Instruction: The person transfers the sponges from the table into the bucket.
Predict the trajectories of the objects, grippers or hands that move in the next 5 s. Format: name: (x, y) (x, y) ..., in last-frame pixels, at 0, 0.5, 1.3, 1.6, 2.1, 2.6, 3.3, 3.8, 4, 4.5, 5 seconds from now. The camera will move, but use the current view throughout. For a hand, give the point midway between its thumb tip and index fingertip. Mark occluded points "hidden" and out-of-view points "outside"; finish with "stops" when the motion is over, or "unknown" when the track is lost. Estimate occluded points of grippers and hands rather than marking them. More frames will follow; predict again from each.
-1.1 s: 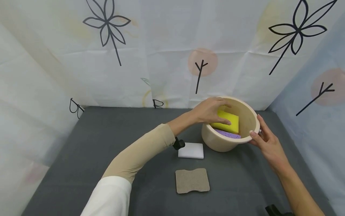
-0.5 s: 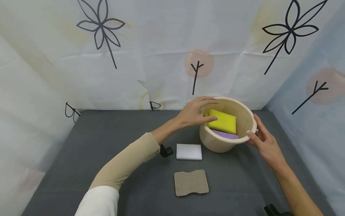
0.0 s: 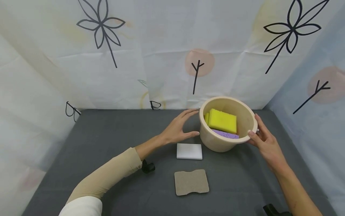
white rectangular sponge: (189, 151) (189, 151) (190, 147) (188, 141) (190, 133) (204, 124) (223, 120) (225, 127) stops
left hand: (198, 123) (193, 146) (191, 148) (189, 144) (190, 137) (203, 127) (224, 120) (227, 125) (226, 125) (218, 130) (205, 156)

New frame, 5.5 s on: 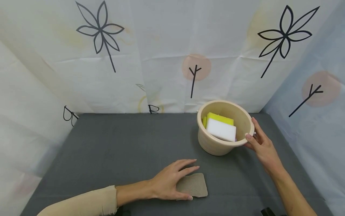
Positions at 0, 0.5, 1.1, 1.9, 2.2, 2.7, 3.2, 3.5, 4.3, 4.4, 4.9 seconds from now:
gray-brown and yellow scouring sponge: (190, 186) (190, 186) (192, 184) (193, 175) (197, 171) (201, 160) (210, 148) (213, 137) (223, 120) (223, 120) (227, 114)
left hand: (196, 183) (194, 192) (194, 190) (196, 178) (199, 174) (202, 160) (210, 150) (214, 138) (223, 120) (224, 120) (226, 115)

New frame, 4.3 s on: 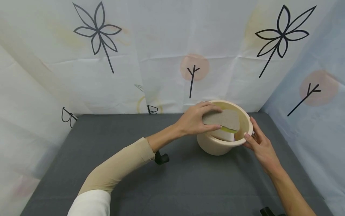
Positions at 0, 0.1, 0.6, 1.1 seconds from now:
gray-brown and yellow scouring sponge: (221, 120) (222, 120) (225, 113) (226, 114)
left hand: (221, 120) (223, 120) (225, 115) (226, 114)

